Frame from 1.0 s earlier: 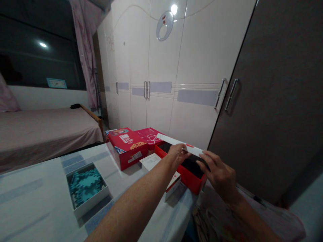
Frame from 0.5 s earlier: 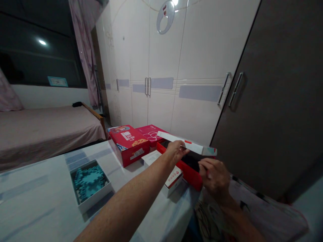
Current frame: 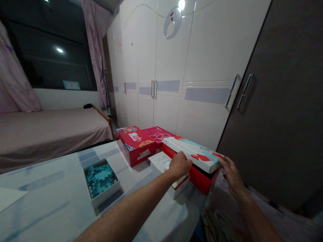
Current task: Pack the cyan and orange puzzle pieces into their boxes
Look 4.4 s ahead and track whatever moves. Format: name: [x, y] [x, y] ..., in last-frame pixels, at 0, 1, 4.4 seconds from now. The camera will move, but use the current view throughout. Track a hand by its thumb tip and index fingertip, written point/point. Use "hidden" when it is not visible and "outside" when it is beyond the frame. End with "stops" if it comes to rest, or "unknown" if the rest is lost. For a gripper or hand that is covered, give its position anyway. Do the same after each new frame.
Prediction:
long white, teal and red box lid: [192, 152] hidden [188, 159]
white box of cyan puzzle pieces: [101, 182] [101, 182] [130, 188]
white card with light bulb picture: [9, 198] [9, 198] [13, 171]
left hand: [189, 162]/[188, 159] [171, 175]/[174, 165] outside/[14, 163]

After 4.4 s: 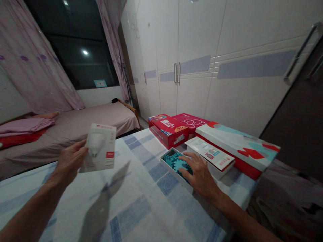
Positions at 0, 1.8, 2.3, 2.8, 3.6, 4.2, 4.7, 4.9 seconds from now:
white box of cyan puzzle pieces: [178, 167] [184, 173] [185, 168] [188, 166] [194, 168] stops
white card with light bulb picture: [100, 148] [186, 164] [187, 161] [189, 159] [193, 159] stops
right hand: [181, 168]/[178, 159] [194, 187]/[187, 162] [196, 179]/[191, 161] [198, 180]/[195, 163] [224, 172]/[235, 164] [219, 172]/[227, 171] [223, 170]/[229, 170] [231, 168]/[235, 174]

